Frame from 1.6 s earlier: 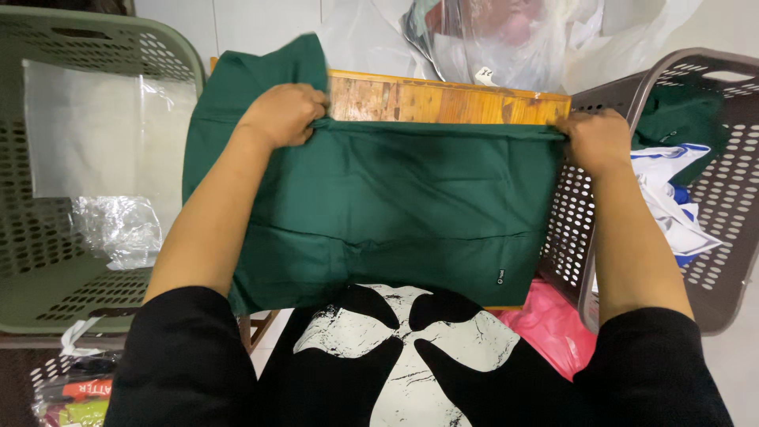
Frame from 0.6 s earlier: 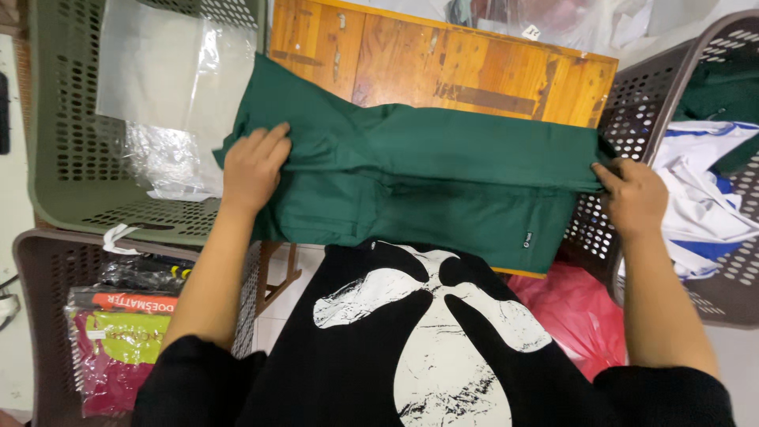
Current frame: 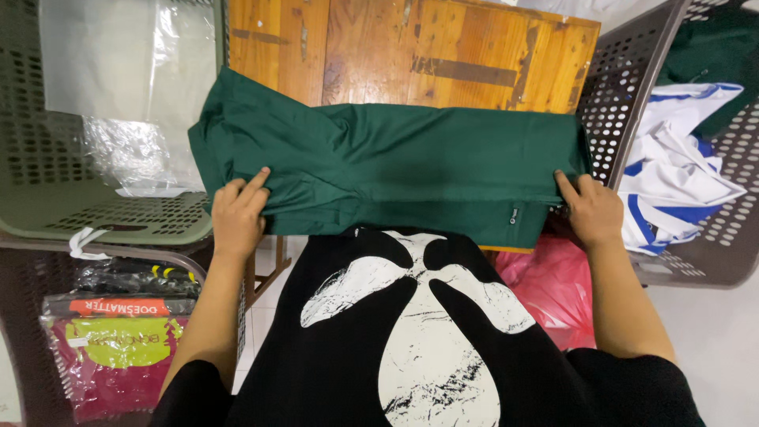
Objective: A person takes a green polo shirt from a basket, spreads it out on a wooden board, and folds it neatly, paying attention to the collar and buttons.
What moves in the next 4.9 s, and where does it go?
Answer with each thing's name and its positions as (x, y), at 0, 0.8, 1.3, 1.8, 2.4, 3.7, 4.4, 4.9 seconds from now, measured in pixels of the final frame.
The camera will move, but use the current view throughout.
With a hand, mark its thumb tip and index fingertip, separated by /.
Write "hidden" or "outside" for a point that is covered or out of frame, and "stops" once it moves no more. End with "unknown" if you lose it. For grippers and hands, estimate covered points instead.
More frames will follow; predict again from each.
green polo shirt: (389, 170) (394, 169) (395, 156) (392, 144) (376, 143) (378, 130) (394, 133) (391, 139)
left hand: (254, 212)/(261, 198) (293, 109)/(292, 79) (241, 78)/(229, 68) (285, 92)/(263, 56) (253, 83)/(231, 52) (323, 153)/(311, 118) (252, 123)/(234, 104) (241, 119)/(236, 116)
right hand: (572, 194)/(559, 173) (538, 127)/(546, 114) (562, 122)/(567, 123) (471, 114)/(479, 79) (442, 124)/(449, 91) (428, 125)/(443, 86) (388, 145)/(387, 108) (282, 204)/(260, 178)

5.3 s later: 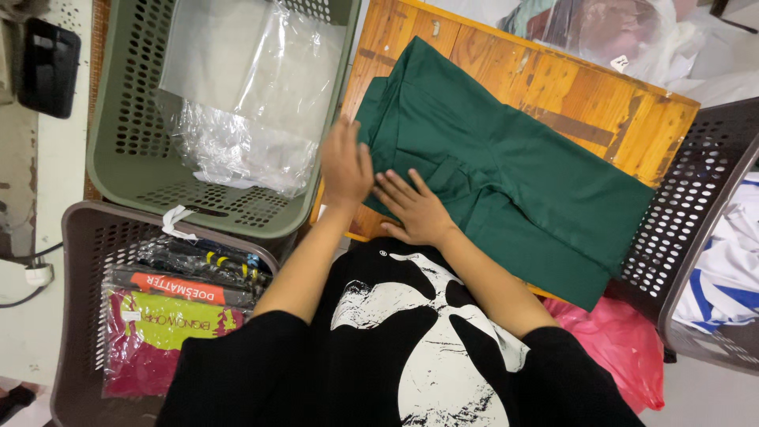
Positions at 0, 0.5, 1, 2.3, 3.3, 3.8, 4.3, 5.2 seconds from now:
green polo shirt: (489, 178) (494, 182) (496, 192) (497, 192) (501, 189) (499, 182) (504, 181) (554, 182)
left hand: (363, 147)/(358, 123) (403, 182)/(401, 158) (397, 172)/(381, 164) (424, 137)/(416, 89) (442, 144)/(439, 106) (396, 121)/(377, 82) (517, 178)/(533, 147) (576, 162)/(589, 131)
right hand: (379, 225)/(372, 189) (513, 209)/(533, 180) (545, 234)/(550, 216) (504, 165)/(508, 138) (583, 230)/(615, 210) (627, 213)/(653, 211) (666, 195)/(682, 190) (745, 192)/(742, 189)

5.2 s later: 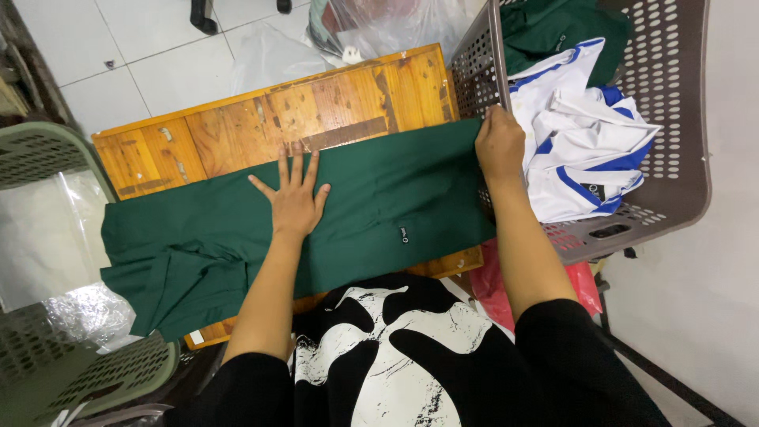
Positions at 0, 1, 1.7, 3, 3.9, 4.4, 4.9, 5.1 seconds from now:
green polo shirt: (311, 219) (303, 227) (298, 225) (301, 209) (293, 228) (273, 241) (241, 255) (245, 253)
left hand: (327, 184)/(318, 152) (336, 191)/(319, 160) (356, 162)/(348, 136) (384, 169)/(364, 128) (241, 283)/(213, 267) (209, 308)/(196, 300) (160, 346)/(166, 335) (161, 333)/(155, 318)
right hand: (491, 116)/(489, 114) (389, 219)/(409, 172) (436, 116)/(440, 115) (407, 157)/(432, 115) (398, 211)/(402, 180) (396, 211)/(413, 170) (215, 312)/(181, 293) (209, 305)/(199, 293)

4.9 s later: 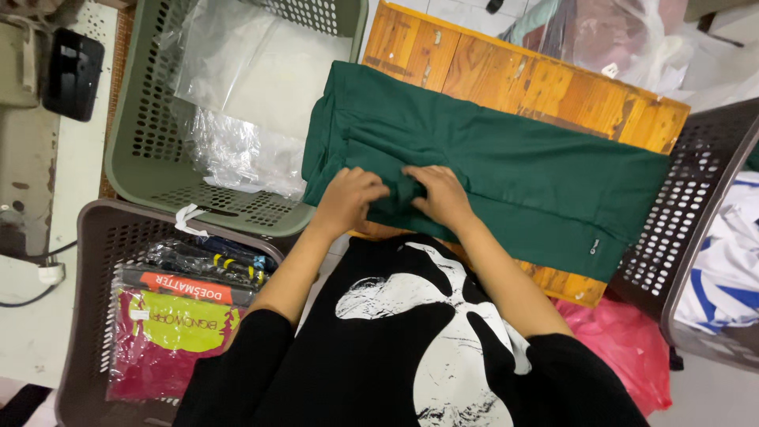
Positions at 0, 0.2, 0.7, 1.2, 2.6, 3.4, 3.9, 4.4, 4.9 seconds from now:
green polo shirt: (477, 172) (472, 173) (474, 171) (477, 170) (493, 170) (493, 170) (493, 170) (493, 170) (509, 168)
left hand: (368, 203)/(387, 197) (358, 194)/(365, 179) (381, 100)/(376, 83) (354, 135)/(342, 103) (438, 132)/(429, 86) (447, 95)/(412, 46) (498, 178)/(510, 150) (479, 165)/(490, 135) (508, 188)/(516, 156)
right hand: (414, 205)/(405, 171) (418, 195)/(426, 181) (455, 140)/(463, 137) (464, 166)/(492, 145) (448, 156)/(463, 127) (551, 137)/(565, 114) (538, 193)/(557, 169) (623, 256)/(639, 238) (671, 245)/(656, 251)

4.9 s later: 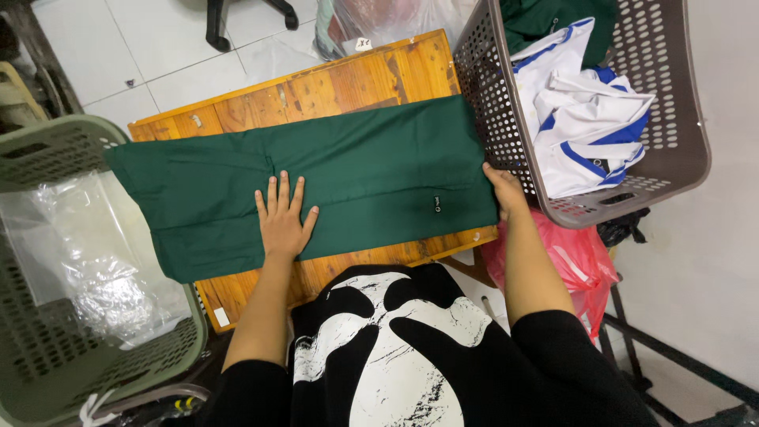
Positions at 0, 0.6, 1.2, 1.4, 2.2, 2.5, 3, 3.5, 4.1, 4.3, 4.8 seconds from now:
green polo shirt: (314, 186) (311, 200) (314, 198) (314, 199) (281, 211) (290, 204) (286, 205) stops
left hand: (316, 208)/(302, 178) (311, 226)/(298, 197) (313, 224)/(300, 195) (311, 224)/(300, 195) (372, 181)/(361, 167) (357, 176)/(355, 164) (336, 164)/(320, 145) (330, 166)/(310, 146) (363, 249)/(343, 245) (354, 249)/(343, 252) (351, 250)/(343, 255)
right hand: (478, 162)/(481, 169) (472, 158)/(478, 173) (468, 169)/(480, 165) (477, 168)/(487, 162) (364, 240)/(364, 220) (403, 219)/(401, 194) (393, 229)/(397, 198) (392, 233)/(397, 202) (403, 232)/(406, 200) (409, 225)/(418, 197) (412, 226)/(420, 198)

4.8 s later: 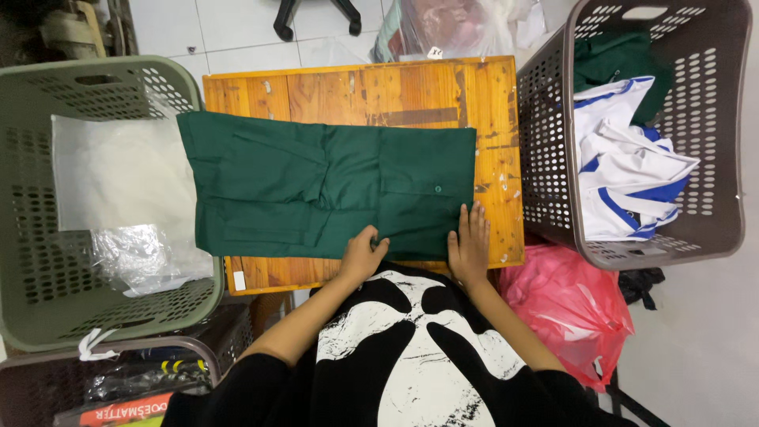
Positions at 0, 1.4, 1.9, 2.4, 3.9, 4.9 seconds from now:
left hand: (386, 242)/(377, 245) (391, 141)/(385, 137) (400, 169)/(402, 143) (412, 225)/(408, 185) (409, 224)/(407, 183) (415, 175)/(411, 140)
right hand: (451, 231)/(464, 206) (400, 269)/(379, 255) (418, 243)/(418, 236) (446, 215)/(449, 214) (444, 225)/(465, 199) (474, 153)/(485, 130)

